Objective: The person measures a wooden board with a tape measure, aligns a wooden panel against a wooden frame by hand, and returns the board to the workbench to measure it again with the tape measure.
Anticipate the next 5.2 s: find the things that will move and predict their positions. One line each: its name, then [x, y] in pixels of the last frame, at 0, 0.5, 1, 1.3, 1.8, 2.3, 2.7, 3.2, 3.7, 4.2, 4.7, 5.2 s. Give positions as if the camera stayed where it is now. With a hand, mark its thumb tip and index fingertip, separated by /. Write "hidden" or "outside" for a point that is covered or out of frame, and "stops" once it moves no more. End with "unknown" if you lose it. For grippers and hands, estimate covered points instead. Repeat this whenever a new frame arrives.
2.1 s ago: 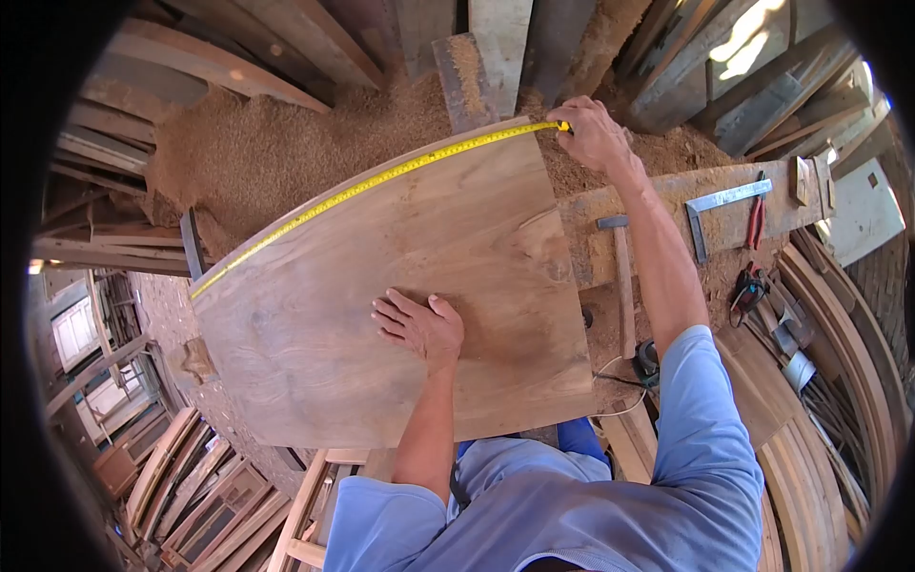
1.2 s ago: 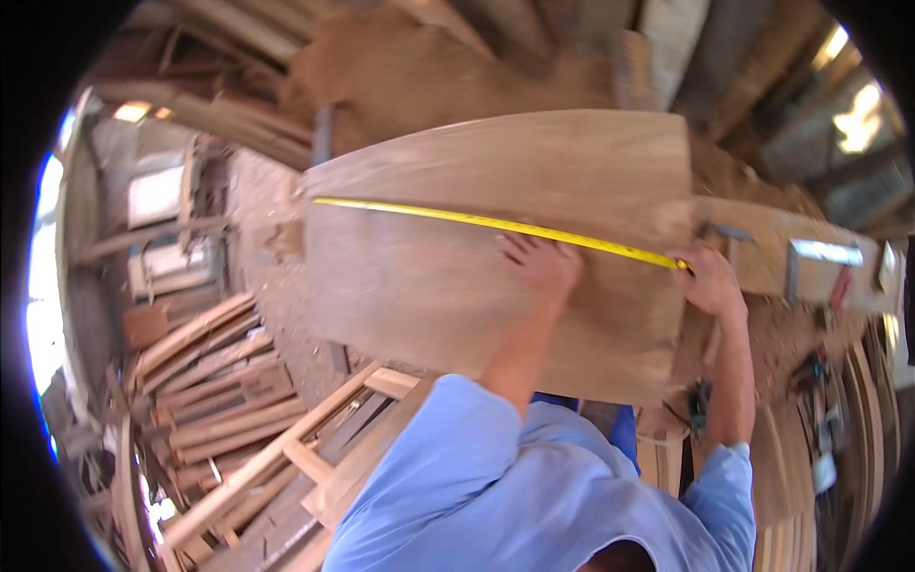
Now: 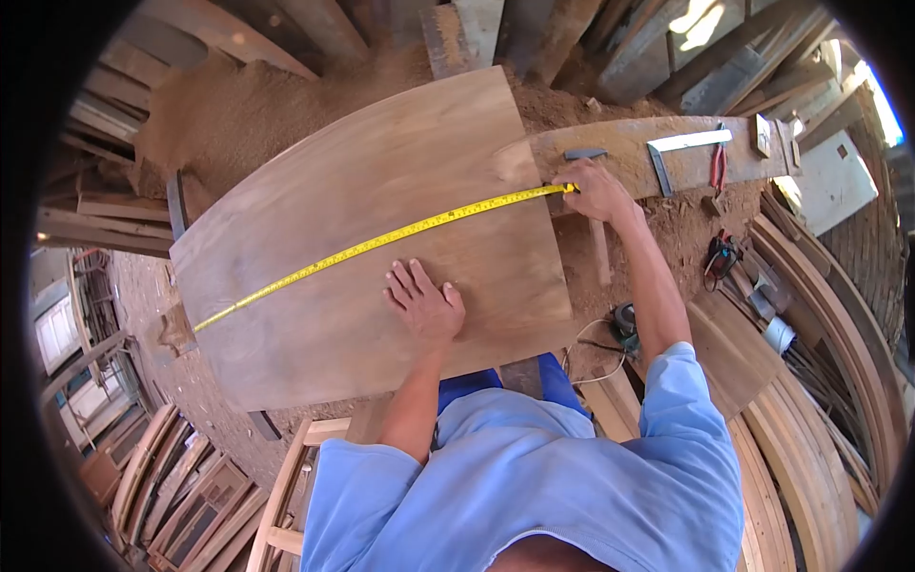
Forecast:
yellow tape measure: [570, 187] [569, 187] [555, 266] [562, 317] hidden hidden hidden [630, 178] stops
wide brown wooden board: [379, 257] [379, 257] [379, 257] [379, 257] [379, 257] [379, 257] [379, 257] [379, 257] [379, 257] [337, 255] [354, 244] [374, 237]
left hand: [447, 286]/[413, 262] [447, 287]/[413, 262] [448, 283]/[414, 260] [448, 292]/[409, 273] [459, 362]/[459, 330] [412, 341]/[393, 315] [398, 328]/[373, 301] [398, 325]/[373, 297] [395, 326]/[387, 287] [259, 230]/[240, 212] [255, 175]/[248, 166] [240, 168]/[240, 173]
right hand: [573, 195]/[559, 179] [574, 194]/[561, 178] [558, 273]/[547, 260] [560, 335]/[555, 319] [550, 416]/[561, 393] [584, 342]/[608, 329] [632, 201]/[649, 201] [622, 192]/[644, 186] [540, 350]/[567, 340] [441, 362]/[497, 372] [464, 359]/[463, 356] [463, 349]/[457, 343]

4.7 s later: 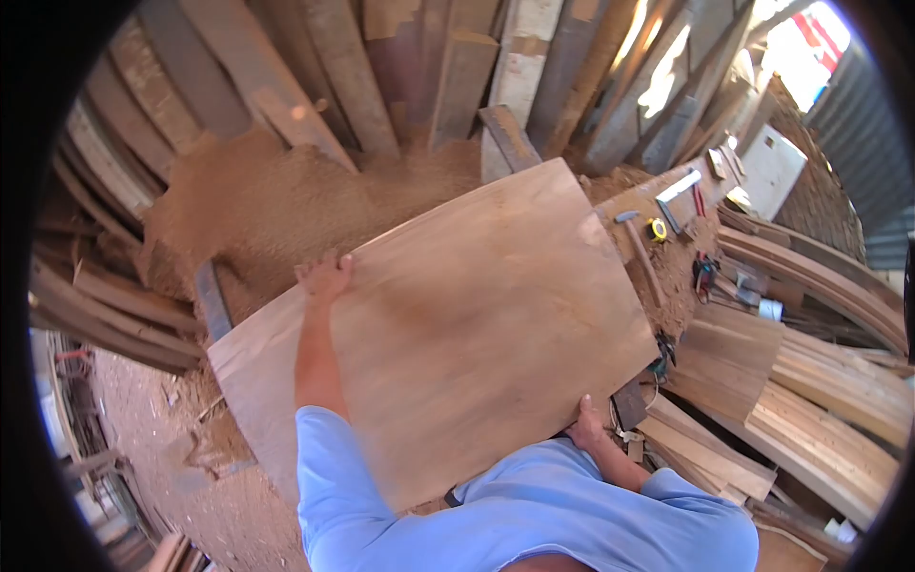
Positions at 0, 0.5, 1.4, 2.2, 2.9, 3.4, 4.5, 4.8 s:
wide brown wooden board: [443, 329] [462, 319] [419, 259] [306, 316] [380, 299] [430, 279] [364, 320] [302, 313]
left hand: [346, 259]/[328, 251] [334, 248]/[319, 258] [187, 381]/[127, 402] outside outside/[198, 558] outside outside/[186, 526] outside/[216, 571]
right hand: [584, 397]/[573, 401] [578, 392]/[563, 393] [518, 332]/[499, 337] [495, 325]/[494, 335] [500, 328]/[503, 333] [507, 338]/[507, 346] [501, 342]/[505, 339] [505, 307]/[502, 309]

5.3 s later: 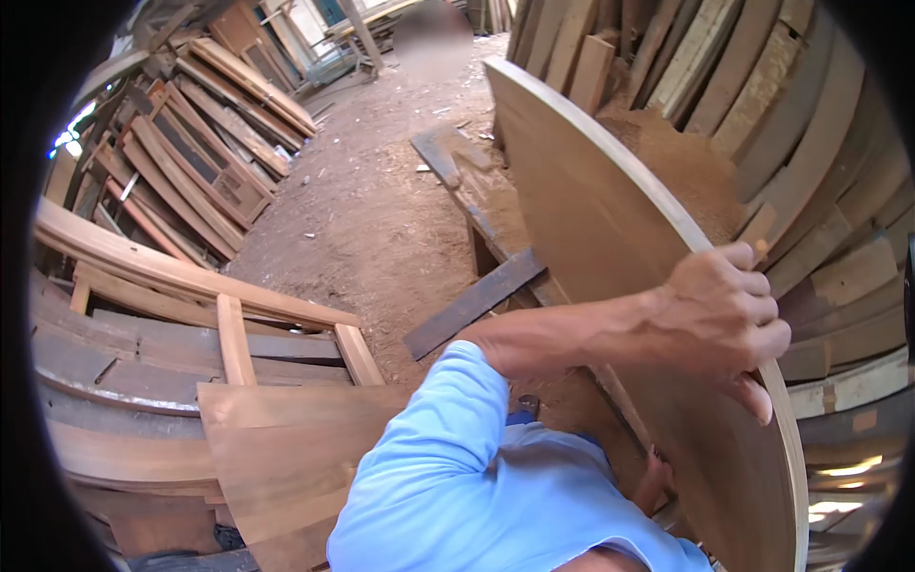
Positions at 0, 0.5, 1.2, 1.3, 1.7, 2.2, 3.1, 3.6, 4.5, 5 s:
wide brown wooden board: [643, 293] [753, 295] [602, 215] [574, 205] [557, 169] [696, 214] [791, 330] [691, 346] outside outside
left hand: [748, 424]/[745, 340] [864, 197]/[757, 145] [511, 11]/[475, 54] [471, 8]/[450, 55] [377, 28]/[395, 48] [487, 36]/[481, 78] [765, 159]/[739, 151] [700, 258]/[688, 253] [567, 368]/[574, 342] [459, 438]/[457, 437]
right hand: [683, 456]/[679, 447] [808, 466]/[810, 440] [862, 368]/[860, 340] [863, 353]/[861, 325] [868, 309]/[863, 286] [849, 437]/[851, 395] [693, 474]/[691, 442] [617, 478]/[615, 464] [631, 425]/[630, 427] [541, 385]/[565, 368]

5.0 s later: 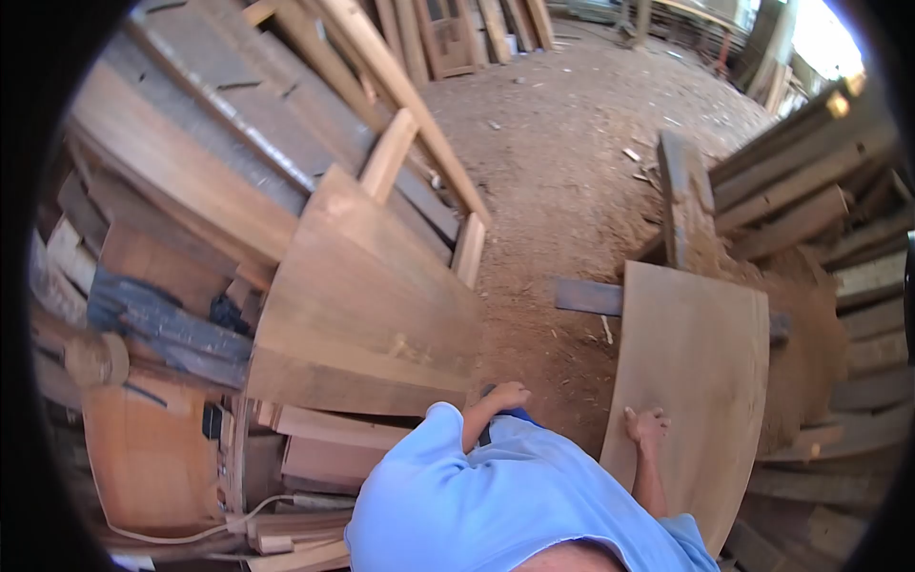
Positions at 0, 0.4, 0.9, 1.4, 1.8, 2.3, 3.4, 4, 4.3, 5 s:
striped glued wooden panel: [365, 307] [365, 307] [300, 308] [340, 313] [441, 343] [416, 351] [330, 464] [283, 414] [264, 413] [279, 399]
left hand: [528, 395]/[522, 393] [413, 408]/[419, 413] [323, 416]/[328, 405] [324, 430]/[323, 417] [377, 458]/[372, 444] [385, 469]/[376, 449] [303, 552]/[295, 537] [236, 497]/[243, 492] [230, 484]/[239, 477] [232, 471]/[241, 467]
right hand: [634, 411]/[656, 412] [621, 401]/[643, 407] [475, 250]/[482, 249] [383, 168]/[380, 179] [448, 225]/[469, 238] [416, 242]/[418, 247] [376, 365]/[379, 372] [352, 326]/[355, 341] [392, 338]/[400, 347] [472, 332]/[472, 343]

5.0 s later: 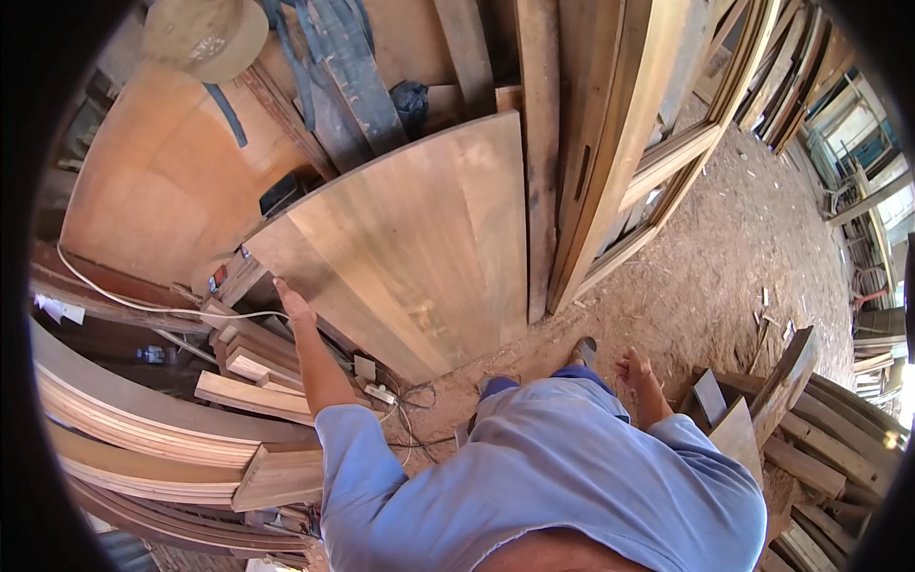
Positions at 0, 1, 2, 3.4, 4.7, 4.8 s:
left hand: [275, 279]/[284, 275] [488, 404]/[492, 406] [556, 383]/[549, 388] unknown
right hand: [630, 347]/[623, 355] [639, 365]/[636, 365] [692, 421]/[702, 416] [630, 494]/[641, 512] unknown

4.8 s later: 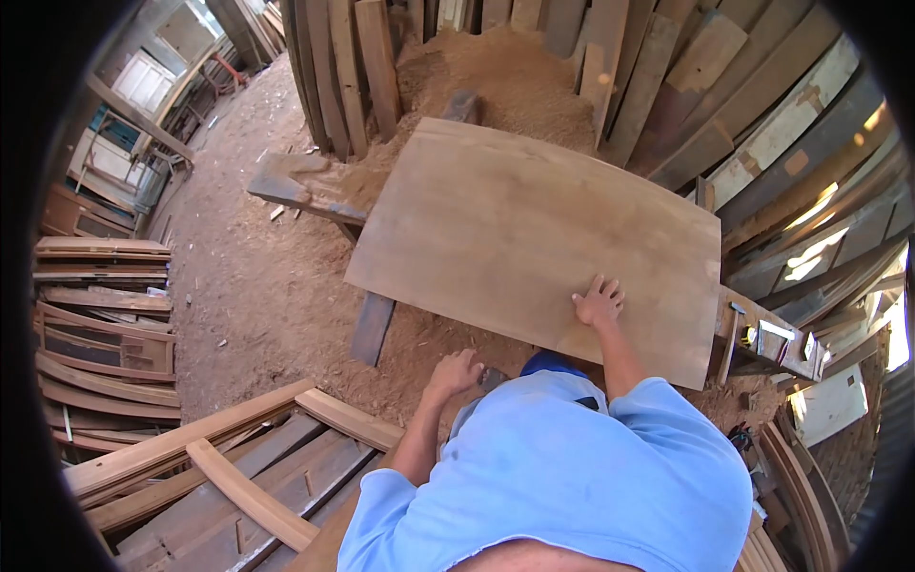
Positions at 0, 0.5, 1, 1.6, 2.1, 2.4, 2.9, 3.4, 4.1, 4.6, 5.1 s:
wide brown wooden board: [540, 240] [540, 240] [540, 240] [540, 240] [540, 240] [540, 240] [520, 235] [516, 214] [272, 105] [242, 222] [301, 166]
left hand: [482, 367]/[474, 352] [501, 326]/[483, 298] [523, 269]/[517, 242] [542, 277]/[537, 245] [536, 339]/[540, 348] [491, 346]/[499, 356] [495, 327]/[508, 332] [516, 316]/[530, 317] [245, 358]/[242, 311] [212, 529]/[168, 474] [206, 419]/[178, 382]
right hand: [577, 293]/[604, 273] [582, 249]/[595, 229] [589, 242]/[598, 226] [589, 243]/[599, 226] [591, 226]/[599, 207] [593, 194]/[602, 178] [588, 157]/[596, 153] [595, 130]/[608, 143] outside outside [584, 37]/[564, 39]

